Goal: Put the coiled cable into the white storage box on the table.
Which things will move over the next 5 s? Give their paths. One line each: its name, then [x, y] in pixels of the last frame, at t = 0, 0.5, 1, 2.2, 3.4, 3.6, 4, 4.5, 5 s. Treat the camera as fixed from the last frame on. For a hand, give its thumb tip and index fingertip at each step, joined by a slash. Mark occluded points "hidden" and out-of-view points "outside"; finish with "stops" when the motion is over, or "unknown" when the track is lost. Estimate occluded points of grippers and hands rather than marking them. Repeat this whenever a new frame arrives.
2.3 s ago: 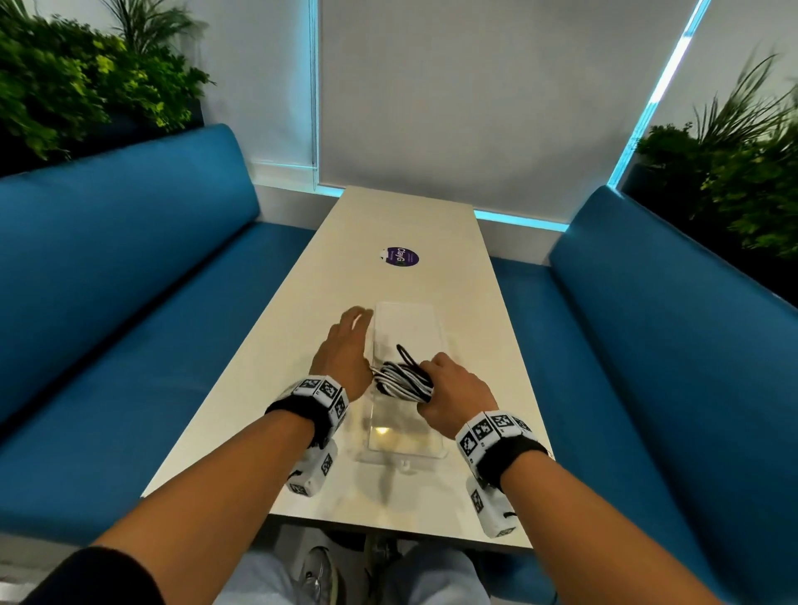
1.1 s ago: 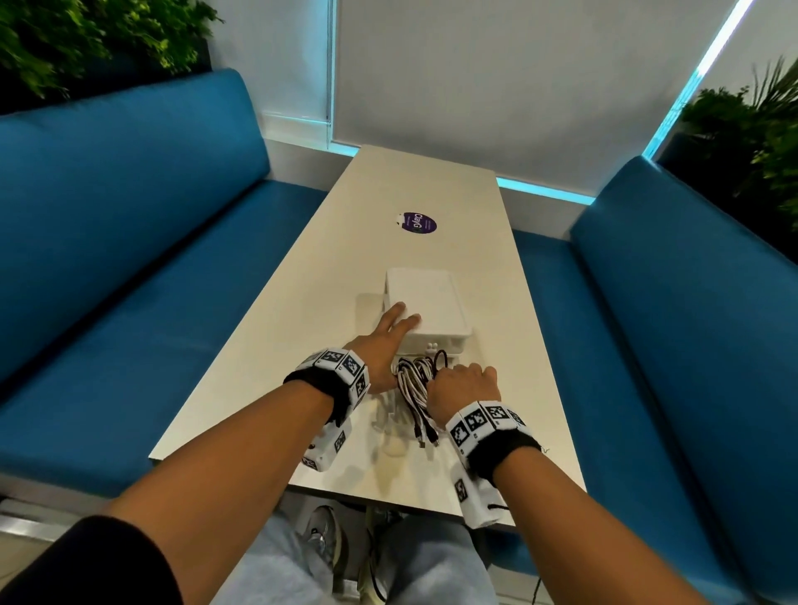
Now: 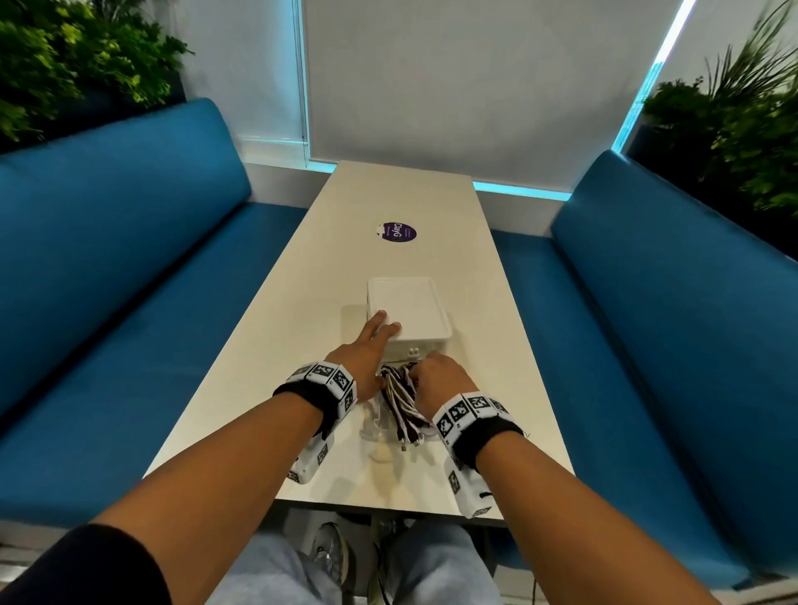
right hand: [423, 385]/[417, 385] [397, 377]/[398, 387] [417, 360]/[437, 354] [420, 377]/[424, 377] [437, 388]/[431, 384] [430, 393]/[415, 382] [430, 399]/[439, 398] [380, 379]/[414, 369] [400, 405]/[410, 396]

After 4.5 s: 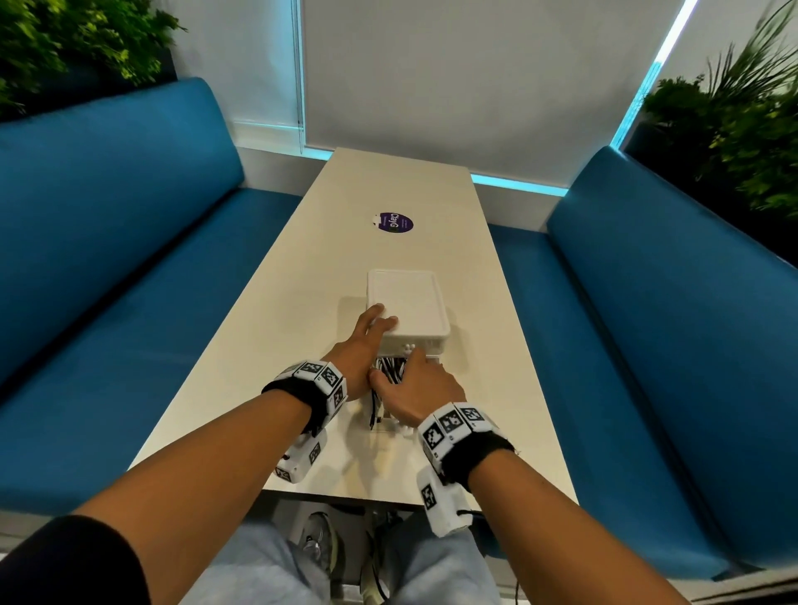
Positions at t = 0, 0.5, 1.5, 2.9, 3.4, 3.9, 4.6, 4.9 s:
black and white coiled cable: [390, 374] [390, 379] [384, 375] [393, 374] [404, 378] stops
clear plastic drawer: [384, 410] [384, 410] [384, 410] [398, 386] [404, 389] [404, 389] [405, 379] [406, 380]
left hand: [367, 372]/[393, 322] [366, 373]/[394, 324] [365, 346]/[394, 321] [372, 340]/[392, 324] [372, 342]/[393, 327] [371, 342]/[392, 327] [368, 346]/[394, 331] [371, 350]/[395, 326]
right hand: [376, 371]/[410, 361] [395, 397]/[405, 388] [398, 397]/[389, 397] [395, 368]/[448, 358] [442, 373]/[442, 373] [426, 403]/[437, 396] [431, 375]/[436, 383] [429, 380]/[440, 377]

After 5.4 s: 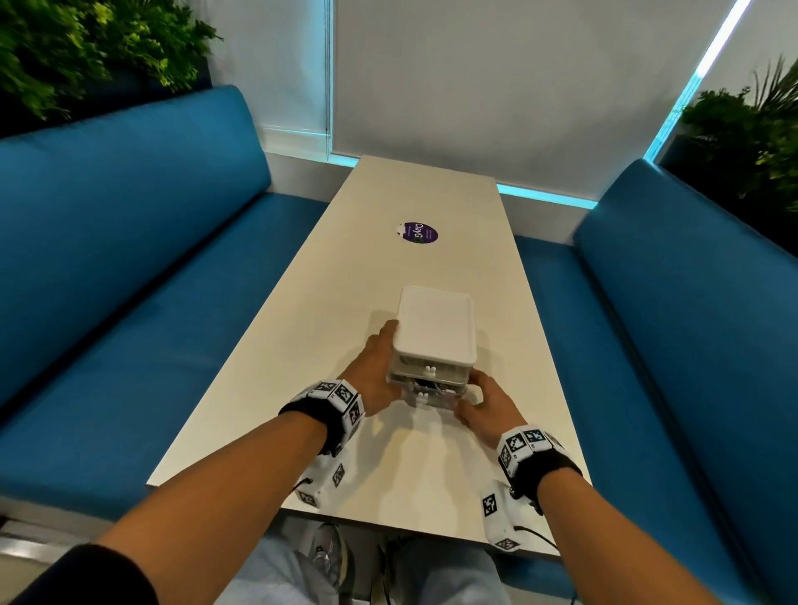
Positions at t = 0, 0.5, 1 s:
left hand: [408, 392]/[397, 322] [389, 390]/[389, 378] [383, 388]/[379, 373]

